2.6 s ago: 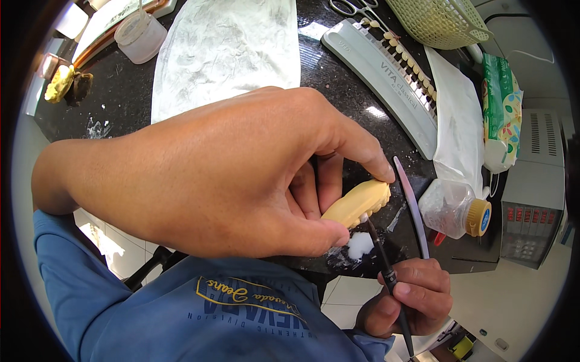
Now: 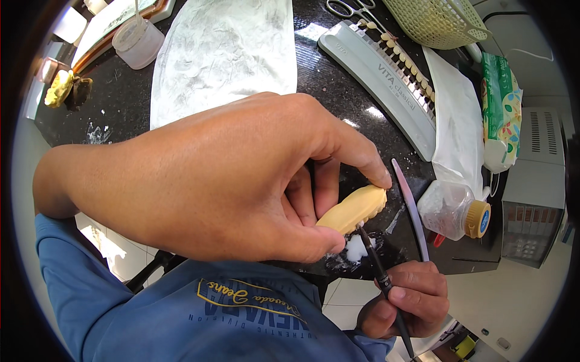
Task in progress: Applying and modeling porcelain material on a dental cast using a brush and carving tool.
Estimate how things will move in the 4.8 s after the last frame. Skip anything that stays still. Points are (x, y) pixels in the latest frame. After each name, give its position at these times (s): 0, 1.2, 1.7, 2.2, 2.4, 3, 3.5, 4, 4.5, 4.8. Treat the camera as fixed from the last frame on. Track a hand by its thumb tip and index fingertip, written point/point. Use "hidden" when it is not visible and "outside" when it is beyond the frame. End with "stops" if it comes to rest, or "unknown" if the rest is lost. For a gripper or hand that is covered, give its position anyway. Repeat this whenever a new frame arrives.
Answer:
yellow dental cast with white porcelain tooth: (353, 209) (355, 210) (356, 209) (355, 209) (355, 210) (357, 210) (364, 202) (359, 205) (358, 208) (361, 210)
black porcelain brush: (386, 286) (391, 284) (389, 285) (388, 286) (386, 288) (427, 294) (416, 298) (408, 299) (399, 293) (396, 287)
left hand: (324, 242)/(372, 184) (324, 239)/(375, 186) (323, 237)/(377, 188) (324, 238)/(375, 187) (324, 237)/(376, 187) (324, 236)/(374, 188) (341, 238)/(369, 184) (342, 237)/(373, 183) (323, 232)/(374, 186) (328, 236)/(379, 189)
right hand: (373, 299)/(398, 292) (379, 300)/(405, 287) (376, 302)/(404, 291) (375, 301)/(399, 294) (375, 299)/(399, 292) (407, 319)/(441, 284) (397, 291)/(414, 277) (390, 288)/(408, 279) (387, 309)/(411, 290) (383, 300)/(407, 286)

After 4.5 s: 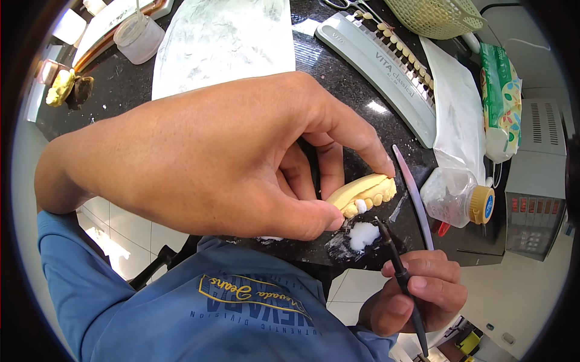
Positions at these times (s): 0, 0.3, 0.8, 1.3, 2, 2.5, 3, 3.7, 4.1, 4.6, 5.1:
black porcelain brush: (406, 284) (403, 279) (402, 276) (396, 277) (398, 276) (398, 277) (399, 277) (399, 276) (397, 277) (385, 278) (389, 278)
left hand: (327, 220)/(378, 174) (331, 223)/(383, 176) (330, 223)/(380, 175) (329, 224)/(377, 177) (330, 224)/(378, 180) (332, 225)/(378, 178) (332, 224)/(377, 176) (333, 224)/(377, 176) (330, 226)/(365, 173) stops
right hand: (393, 301)/(418, 282) (389, 293)/(414, 277) (384, 292)/(411, 275) (385, 296)/(414, 276) (388, 293)/(415, 275) (384, 293)/(413, 277) (386, 292)/(413, 275) (384, 292)/(414, 274) (381, 290)/(411, 280) (371, 285)/(395, 281) (371, 288)/(400, 282)

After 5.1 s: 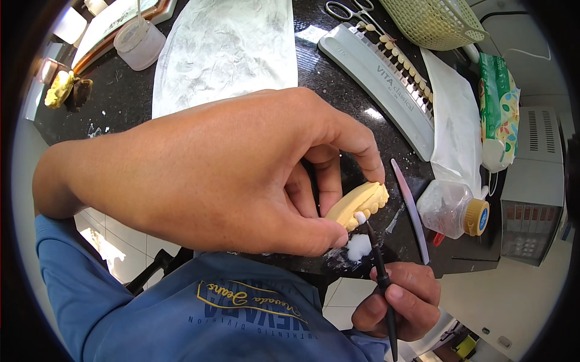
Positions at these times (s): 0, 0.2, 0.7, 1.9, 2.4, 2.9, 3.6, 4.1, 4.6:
yellow dental cast with white porcelain tooth: (358, 205) (360, 207) (359, 205) (407, 90) (404, 99) (406, 107) (405, 150) (405, 150) (421, 128)
black porcelain brush: (384, 285) (382, 287) (489, 326) (462, 107) (498, 130) (529, 175) (505, 169) (508, 169) (542, 156)
smooth white tissue: (455, 122) (455, 122) (455, 122) (446, 117) (475, 125) (503, 76) (434, 70) (434, 70) (490, 94)
left hand: (328, 239)/(361, 185) (328, 239)/(361, 184) (338, 242)/(369, 186) (413, 126)/(416, 43) (414, 134)/(408, 52) (415, 134)/(411, 64) (411, 127)/(400, 80) (411, 135)/(402, 76) (430, 153)/(420, 78)
right hand: (368, 294)/(395, 289) (365, 296)/(395, 289) (493, 312)/(505, 283) (433, 85)/(446, 87) (460, 91)/(456, 84) (486, 110)/(498, 102) (426, 178)/(441, 111) (425, 173)/(440, 120) (532, 92)/(525, 94)

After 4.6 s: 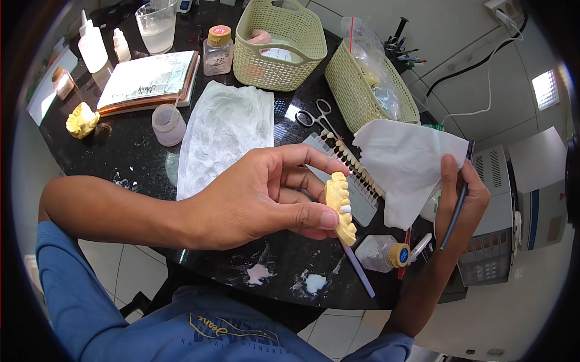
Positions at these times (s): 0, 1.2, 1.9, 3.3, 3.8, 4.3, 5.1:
yellow dental cast with white porcelain tooth: (340, 207) (341, 206) (346, 208) (357, 214) (352, 212) (346, 211) (347, 216)
black porcelain brush: (460, 199) (417, 258) (399, 243) (416, 243) (412, 240) (403, 238) (408, 244)
smooth white tissue: (410, 167) (350, 164) stops
left hand: (338, 221)/(345, 174) (325, 241)/(351, 162) (342, 219)/(356, 176) (315, 178)/(330, 184) (310, 167)/(302, 172) (327, 170)/(333, 180) (331, 228)/(338, 188)
right hand: (446, 156)/(446, 156) (361, 229)/(368, 188) (318, 263)/(382, 158) (308, 252)/(405, 178) (306, 248)/(397, 175) (305, 247)/(390, 177) (302, 255)/(392, 182)

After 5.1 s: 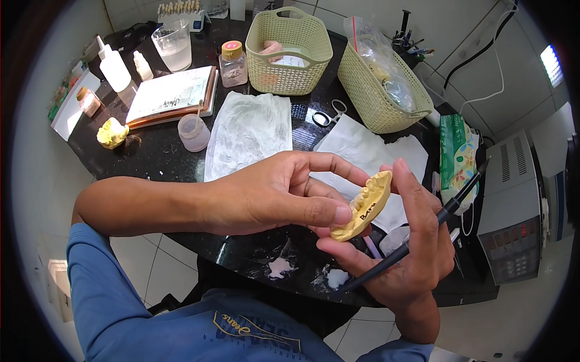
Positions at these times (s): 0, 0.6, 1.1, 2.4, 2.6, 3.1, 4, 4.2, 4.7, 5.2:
yellow dental cast with white porcelain tooth: (363, 205) (371, 200) (368, 190) (366, 196) (366, 195) (364, 204) (316, 253) (310, 260) (335, 252) (355, 261)
black porcelain brush: (424, 230) (424, 230) (426, 233) (427, 235) (426, 235) (439, 237) (411, 205) stops
silver carving knife: hidden hidden hidden hidden hidden hidden (427, 211) (427, 211) (429, 200) (527, 245)
left hand: (347, 216)/(357, 182) (347, 200)/(365, 187) (350, 195)/(365, 181) (348, 220)/(360, 188) (349, 217)/(360, 186) (346, 227)/(358, 193) (315, 272)/(322, 199) (292, 281)/(315, 218) (320, 263)/(333, 214) (345, 289)/(348, 236)
right hand: (321, 246)/(402, 166) (333, 246)/(411, 156) (345, 244)/(405, 157) (374, 220)/(394, 168) (375, 218)/(394, 167) (407, 206)/(405, 170) (412, 268)/(427, 235) (419, 244)/(430, 227) (441, 208)/(442, 196) (510, 233)/(513, 231)

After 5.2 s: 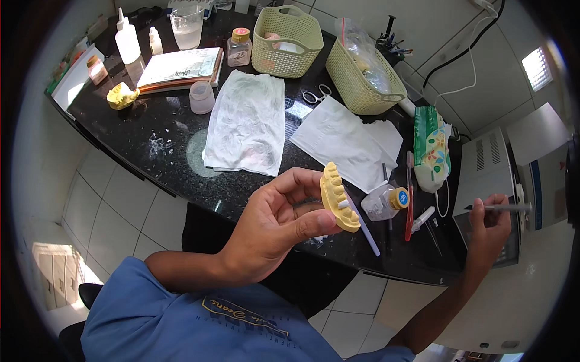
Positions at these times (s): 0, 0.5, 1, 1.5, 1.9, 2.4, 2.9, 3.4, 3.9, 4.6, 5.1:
yellow dental cast with white porcelain tooth: (337, 197) (342, 212) (342, 215) (345, 218) (342, 213) (342, 212) (342, 212) (351, 227) (351, 225) (353, 222) (354, 216)
silver carving knife: (498, 208) (415, 286) (406, 283) (412, 278) (399, 283) (399, 280) (422, 275) (416, 250) (414, 244) (414, 242) (415, 234)
left hand: (330, 217)/(331, 181) (339, 234)/(342, 190) stops
right hand: (481, 203)/(484, 201) (373, 271)/(394, 255) (369, 264)/(398, 254) (377, 262)/(397, 251) (366, 258)/(389, 251) (365, 257)/(388, 249) (392, 251)/(402, 238) (368, 233)/(388, 221) (364, 232)/(381, 219) (367, 227)/(385, 214) (368, 221)/(387, 206)

